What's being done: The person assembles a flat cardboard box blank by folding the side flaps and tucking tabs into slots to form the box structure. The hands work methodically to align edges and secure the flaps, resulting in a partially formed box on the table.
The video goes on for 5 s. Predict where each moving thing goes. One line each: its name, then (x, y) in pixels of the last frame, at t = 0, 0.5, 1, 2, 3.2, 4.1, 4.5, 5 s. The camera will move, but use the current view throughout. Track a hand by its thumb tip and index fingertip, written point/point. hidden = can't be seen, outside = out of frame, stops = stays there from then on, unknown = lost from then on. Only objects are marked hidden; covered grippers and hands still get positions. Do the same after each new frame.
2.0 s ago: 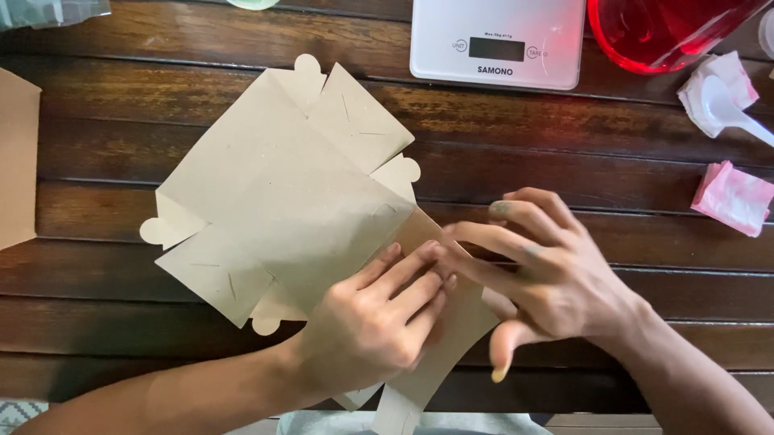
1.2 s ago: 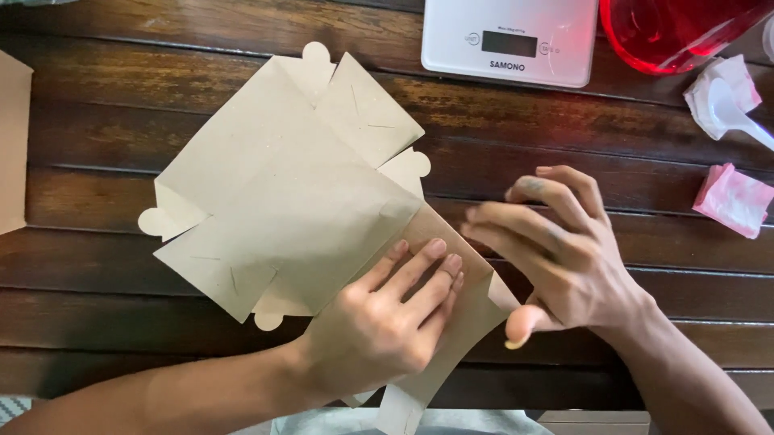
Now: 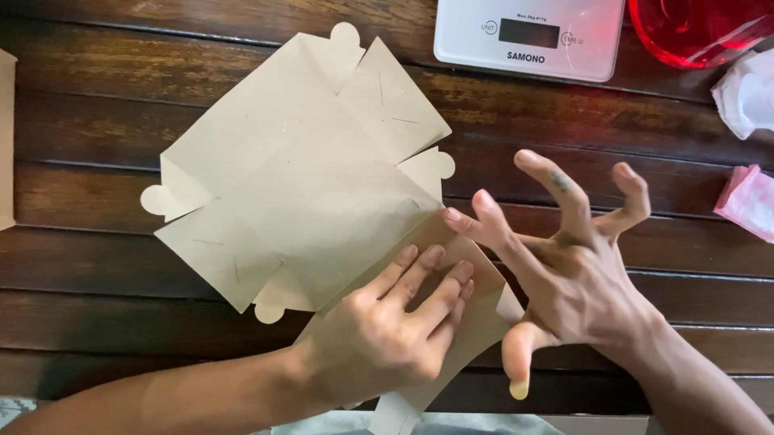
flat cardboard box blank: (333, 232) (332, 233) (348, 213) (348, 215) (337, 216) stops
left hand: (444, 305)/(460, 292) (447, 307)/(459, 293) (454, 306)/(458, 295) (470, 306)/(461, 298) (454, 282)/(474, 246) (452, 290)/(479, 244) (452, 286)/(495, 256) (470, 276)/(495, 255)
right hand: (510, 395)/(462, 200) (515, 385)/(464, 204) (502, 396)/(472, 201) (508, 434)/(463, 263) (482, 288)/(504, 275) (470, 288)/(512, 280) (477, 286)/(512, 279) (473, 290)/(525, 292)

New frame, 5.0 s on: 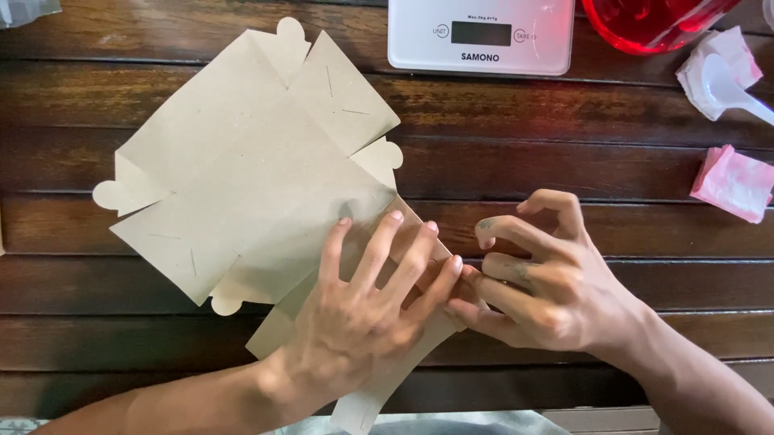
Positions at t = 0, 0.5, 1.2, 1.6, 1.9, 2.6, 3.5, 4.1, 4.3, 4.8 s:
left hand: (438, 277)/(459, 254) (425, 290)/(451, 252) (428, 291)/(449, 254) (421, 292)/(447, 252) (428, 306)/(446, 255) (421, 312)/(444, 258) (407, 320)/(441, 251) (424, 308)/(437, 241) (424, 302)/(434, 237) (418, 317)/(446, 258)
right hand: (439, 291)/(491, 289) (436, 294)/(475, 284) (440, 297)/(486, 288) (438, 298)/(485, 288) (436, 302)/(493, 296) (440, 297)/(477, 287) (434, 290)/(467, 277) (430, 295)/(466, 284) (432, 293)/(471, 287) (435, 285)/(479, 291)

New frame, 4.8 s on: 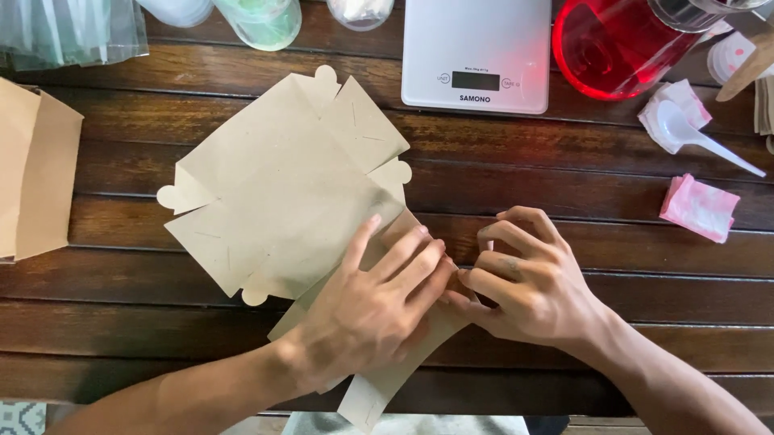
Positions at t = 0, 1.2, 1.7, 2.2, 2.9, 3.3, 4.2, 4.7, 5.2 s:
flat cardboard box blank: (321, 234) (319, 233) (319, 234) (319, 233) (316, 236) (321, 272) (320, 260) (335, 265) (344, 266)
left hand: (422, 316)/(447, 261) (428, 312)/(443, 256) (422, 297)/(433, 237) (426, 304)/(448, 264) (430, 309)/(442, 238) (430, 293)/(417, 222) (413, 254)/(410, 184) (395, 235)/(387, 212) (371, 216)/(380, 196)
right hand: (438, 280)/(475, 286) (436, 285)/(463, 277) (432, 285)/(469, 285) (441, 273)/(478, 293) (427, 286)/(448, 268) (455, 253)/(461, 236) (452, 257)/(479, 247) (473, 238)/(471, 221) (481, 234)/(476, 218)

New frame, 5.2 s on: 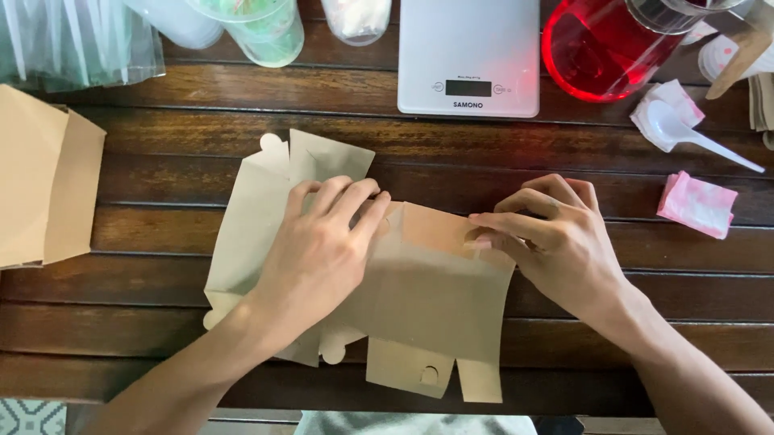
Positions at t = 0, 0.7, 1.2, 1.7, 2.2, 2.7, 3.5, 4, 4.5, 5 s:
flat cardboard box blank: (348, 266) (348, 271) (365, 281) (385, 290) (404, 300) (404, 312) stops
left hand: (373, 217)/(381, 198) (372, 243)/(381, 205) (341, 219)/(376, 205) (374, 228)/(393, 220) (397, 240)/(414, 223) (405, 248)/(403, 237) (402, 263)/(418, 233) stops
right hand: (481, 234)/(476, 218) (444, 270)/(446, 233) (465, 252)/(464, 221) (449, 278)/(472, 228) (441, 289)/(455, 223) (425, 286)/(434, 231) stops

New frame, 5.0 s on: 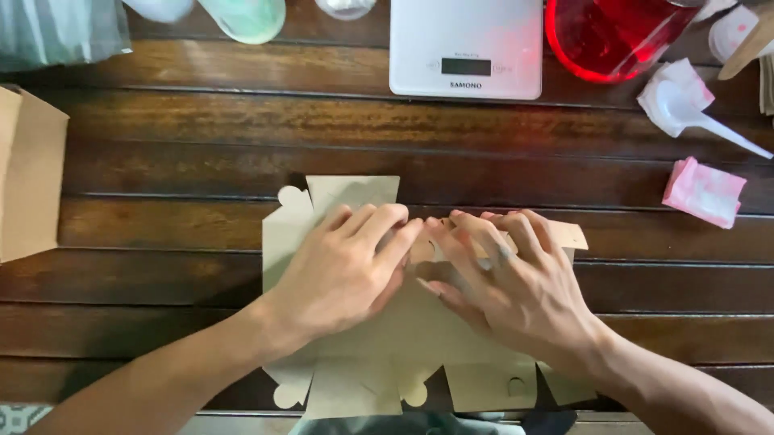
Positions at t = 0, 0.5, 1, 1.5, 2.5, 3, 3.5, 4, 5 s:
flat cardboard box blank: (408, 306) (406, 303) (425, 277) (432, 257) (431, 245) stops
left hand: (399, 254)/(415, 223) (392, 257)/(402, 236) (407, 219)/(414, 217) (425, 196)/(423, 192) (436, 178)/(434, 174) (429, 171)/(416, 187) (434, 179)/(439, 168) (423, 178)/(424, 182) (431, 181)/(435, 172)
right hand: (424, 281)/(431, 223) (424, 275)/(424, 227) (450, 250)/(459, 200) (460, 236)/(467, 175) (453, 223)/(466, 168) (454, 221)/(471, 170) (456, 224)/(467, 169) (460, 223)/(467, 173) (460, 225)/(460, 176)

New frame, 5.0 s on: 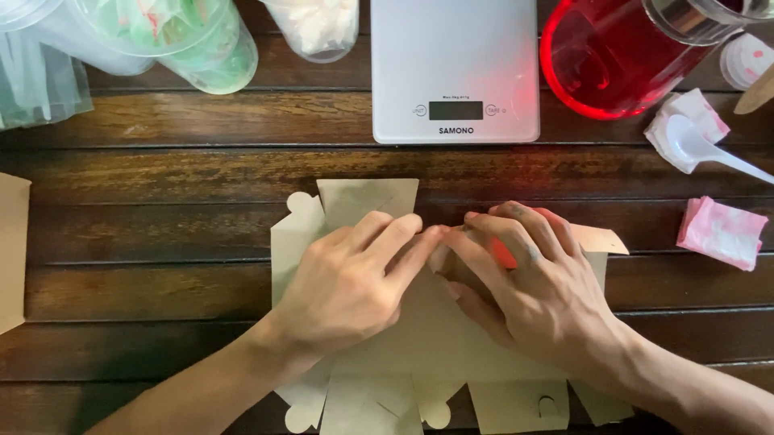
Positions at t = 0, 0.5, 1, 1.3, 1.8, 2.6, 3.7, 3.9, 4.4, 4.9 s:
flat cardboard box blank: (422, 314) (422, 315) (423, 316) (421, 316) (423, 316) (425, 315) (429, 320) (438, 311) (447, 301) (475, 334)
left hand: (417, 242)/(422, 230) (415, 240)/(409, 247) (419, 242)/(413, 242) (410, 241)/(401, 254) (421, 247)/(416, 246) (407, 243)/(414, 242) (382, 224)/(382, 176) (377, 224)/(390, 189) (396, 237)/(406, 229) (439, 271)/(427, 263)
right hand: (452, 282)/(450, 230) (452, 284)/(462, 226) (450, 283)/(450, 233) (453, 283)/(462, 231) (451, 285)/(450, 234) (456, 292)/(454, 236) (454, 283)/(462, 235) (473, 269)/(478, 222) (478, 274)/(489, 210) (484, 259)/(477, 238)

